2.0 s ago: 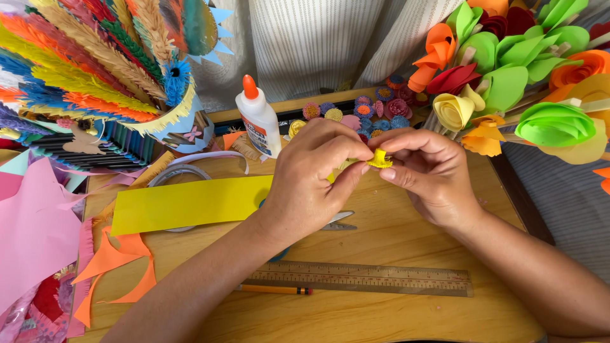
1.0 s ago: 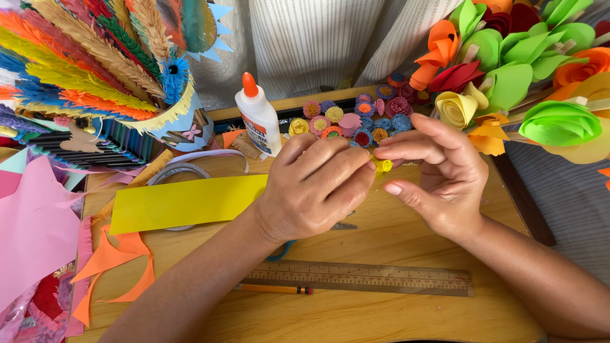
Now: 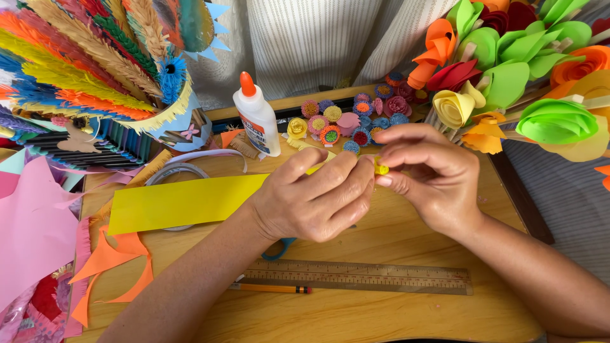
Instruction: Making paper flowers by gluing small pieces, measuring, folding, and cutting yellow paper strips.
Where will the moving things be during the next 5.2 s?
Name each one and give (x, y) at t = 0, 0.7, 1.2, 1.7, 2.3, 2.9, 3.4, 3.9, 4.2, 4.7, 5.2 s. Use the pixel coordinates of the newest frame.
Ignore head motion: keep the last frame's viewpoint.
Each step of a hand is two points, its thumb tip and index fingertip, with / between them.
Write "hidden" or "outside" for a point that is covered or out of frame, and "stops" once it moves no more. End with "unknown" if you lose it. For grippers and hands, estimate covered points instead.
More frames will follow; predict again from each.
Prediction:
small yellow fringed paper flower: (380, 169) (368, 164) (379, 179) (438, 182) (434, 180) (417, 185) stops
wide yellow paper strip: (219, 199) (219, 199) (219, 199) (219, 199) (219, 199) (201, 203) (249, 198) (279, 215) (306, 226) (313, 224) (313, 224)
teal-handled scissors: (280, 246) (280, 246) (280, 246) (280, 246) (280, 246) (301, 221) (240, 192) (190, 183) (191, 175) (153, 198) (153, 198)
clear plastic ruler: (347, 276) (347, 276) (347, 276) (347, 276) (347, 276) (347, 276) (347, 276) (347, 276) (347, 276) (326, 273) (309, 238)
left hand: (373, 189)/(365, 184) (359, 166)/(359, 166) (350, 152)/(349, 149) (350, 164)/(352, 161) (323, 148)/(328, 149) (297, 228)/(297, 215) (222, 206)/(225, 191) (163, 191)/(164, 181) (161, 188)/(171, 173) (276, 289)/(276, 256) (274, 251)/(267, 237)
right hand: (379, 179)/(384, 163) (371, 178)/(370, 156) (385, 184)/(380, 173) (441, 179)/(442, 173) (440, 180)/(437, 175) (290, 188)/(275, 185) (294, 197)/(294, 187) (372, 223)/(347, 217) (356, 274)/(348, 244) (351, 293)/(326, 265) (346, 258)/(343, 245)

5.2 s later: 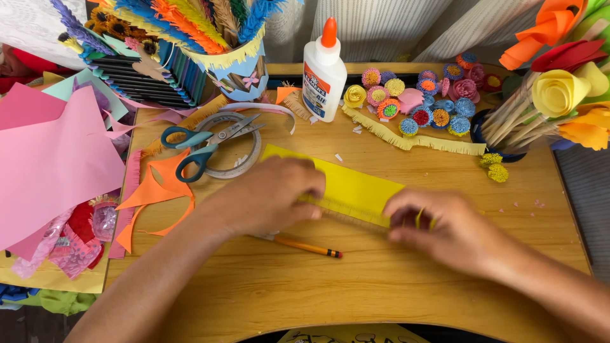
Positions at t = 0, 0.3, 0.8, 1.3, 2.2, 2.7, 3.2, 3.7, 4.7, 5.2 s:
wide yellow paper strip: (362, 192) (362, 192) (362, 192) (362, 192) (362, 192) (362, 192) (370, 200) (371, 195) (371, 186) (360, 215)
clear plastic ruler: (351, 212) (368, 171) (357, 184) (358, 183) (364, 183) (364, 183) (366, 182) (366, 178) (364, 157) (379, 163)
left hand: (318, 217)/(312, 202) (296, 160)/(295, 142) (273, 164)/(272, 150) (279, 195)/(283, 172) (283, 193)/(283, 170) (285, 201)/(286, 174) (288, 175)/(285, 192) (303, 162)/(301, 170) (284, 162)/(282, 168) (299, 150)/(310, 166)
right hand: (388, 238)/(387, 224) (398, 184)/(390, 168) (369, 242)/(349, 200) (390, 199)/(377, 181) (398, 209)/(395, 181) (396, 209)/(385, 186) (393, 204)/(383, 194) (400, 203)/(393, 185) (417, 193)/(410, 169) (348, 202)/(331, 177)

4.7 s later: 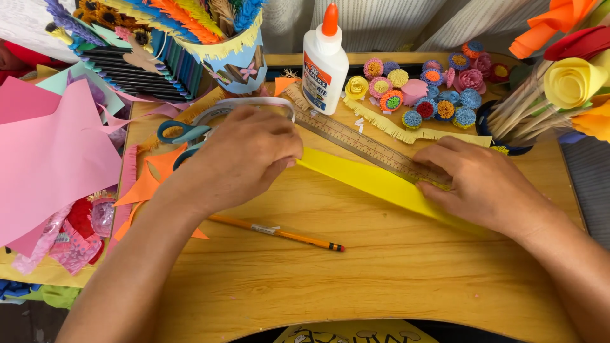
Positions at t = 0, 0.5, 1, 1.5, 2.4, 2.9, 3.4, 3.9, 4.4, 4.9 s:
wide yellow paper strip: (376, 181) (368, 209) (357, 228) (390, 209) (391, 221) (430, 190) (429, 187) (426, 194) stops
clear plastic ruler: (370, 151) (390, 157) stops
left hand: (287, 156)/(285, 162) (303, 144)/(316, 161) (294, 139)/(306, 148) (314, 149)/(305, 163) (326, 132)/(318, 120) (389, 66)/(379, 63) (386, 87)/(374, 38) (396, 98)/(382, 47) (392, 102)/(383, 48) (395, 92)/(396, 87)
right hand: (423, 188)/(416, 163) (354, 197)/(336, 172) (348, 212)/(336, 170) (341, 199)/(340, 163) (347, 180)/(361, 177) (394, 144)/(398, 141) (395, 141)/(396, 106) (394, 134)/(391, 123) (395, 132)/(394, 121) (397, 135)/(397, 124)

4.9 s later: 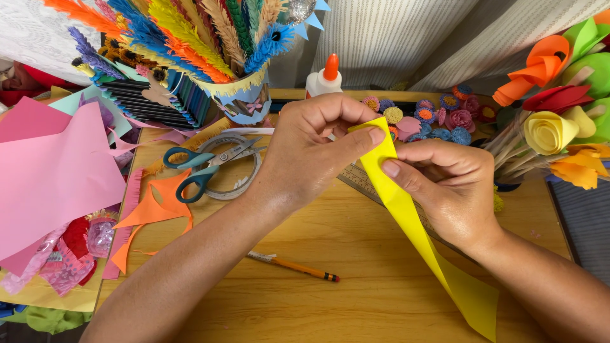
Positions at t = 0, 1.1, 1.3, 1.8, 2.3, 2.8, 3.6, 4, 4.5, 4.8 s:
wide yellow paper strip: (413, 227) (393, 187) (391, 182) (390, 199) (389, 203) (396, 189) (400, 135) (401, 137) (401, 135) (413, 129)
left hand: (383, 132)/(385, 127) (354, 96)/(352, 96) (350, 93)/(348, 93) (351, 92)/(348, 93) (346, 90)/(343, 88) (352, 88)/(342, 58) (393, 155)/(394, 145) (392, 156)/(392, 146) (393, 156)/(391, 148) (397, 164)/(394, 156)
right hand: (387, 168)/(387, 157) (373, 186)/(387, 135) (377, 183)/(391, 127) (375, 183)/(404, 119) (375, 186)/(403, 127) (386, 179)/(388, 147) (426, 132)/(411, 98) (420, 137)/(413, 99) (403, 156)/(413, 100) (411, 143)/(428, 92)

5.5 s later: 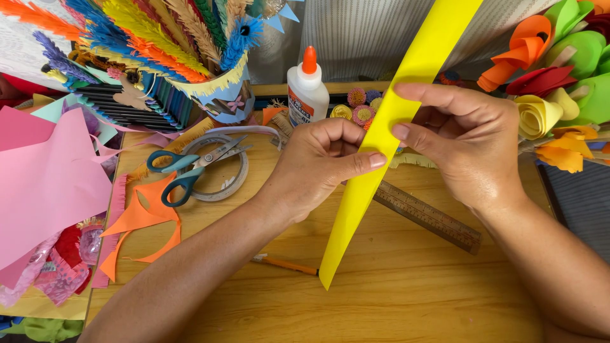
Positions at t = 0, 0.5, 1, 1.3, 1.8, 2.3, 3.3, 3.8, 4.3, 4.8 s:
wide yellow paper strip: (400, 110) (400, 110) (401, 97) (407, 90) (428, 70) (437, 67) (410, 98) (405, 102) (408, 97) (404, 89)
clear plastic ruler: (386, 193) (386, 193) (386, 193) (386, 193) (386, 193) (386, 193) (363, 202) (362, 195) (349, 196) (343, 152)
left hand: (383, 161)/(373, 153) (386, 162)/(371, 157) (385, 162)/(371, 157) (387, 162)/(368, 163) (382, 171)/(373, 173) (380, 193)/(369, 192) (332, 210)/(329, 202) (350, 222)/(362, 189) (330, 194)/(333, 197) (366, 122)/(363, 112)
right hand: (393, 130)/(400, 90) (394, 127)/(404, 87) (386, 129)/(404, 78) (376, 147)/(379, 108) (405, 113)/(420, 73) (416, 103)/(436, 59) (406, 129)/(410, 64) (403, 129)/(405, 64) (405, 122)/(408, 61) (393, 116)/(426, 51)

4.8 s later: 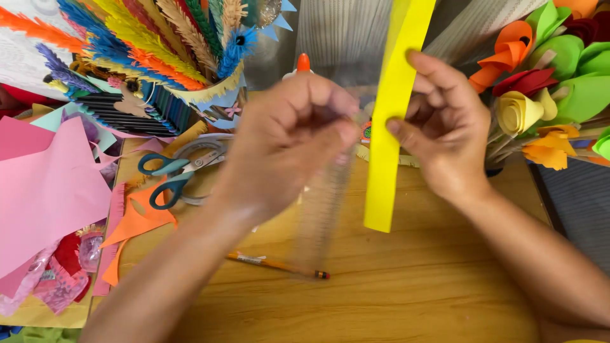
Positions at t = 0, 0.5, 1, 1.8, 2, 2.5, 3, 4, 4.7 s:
wide yellow paper strip: (395, 95) (385, 93) (377, 92) (377, 109) (375, 110) (378, 110) (380, 109) (460, 96) (378, 129)
clear plastic ruler: (334, 157) (364, 102) (368, 101) (377, 104) (376, 105) (378, 105) (380, 104) (303, 161) (403, 258)
left hand: (356, 128)/(353, 118) (359, 127)/(369, 93) (359, 130)/(365, 119) (367, 135)/(369, 126) (367, 133)/(370, 127) (369, 137)/(375, 125) (369, 138)/(373, 130) (295, 156)/(294, 170) (398, 179)/(407, 172)
right hand: (385, 121)/(414, 59) (373, 150)/(413, 65) (384, 163)/(418, 69) (387, 145)/(423, 70) (387, 142)/(423, 68) (391, 141)/(426, 69) (391, 144)/(421, 76) (462, 95)/(485, 83) (396, 146)/(388, 122)

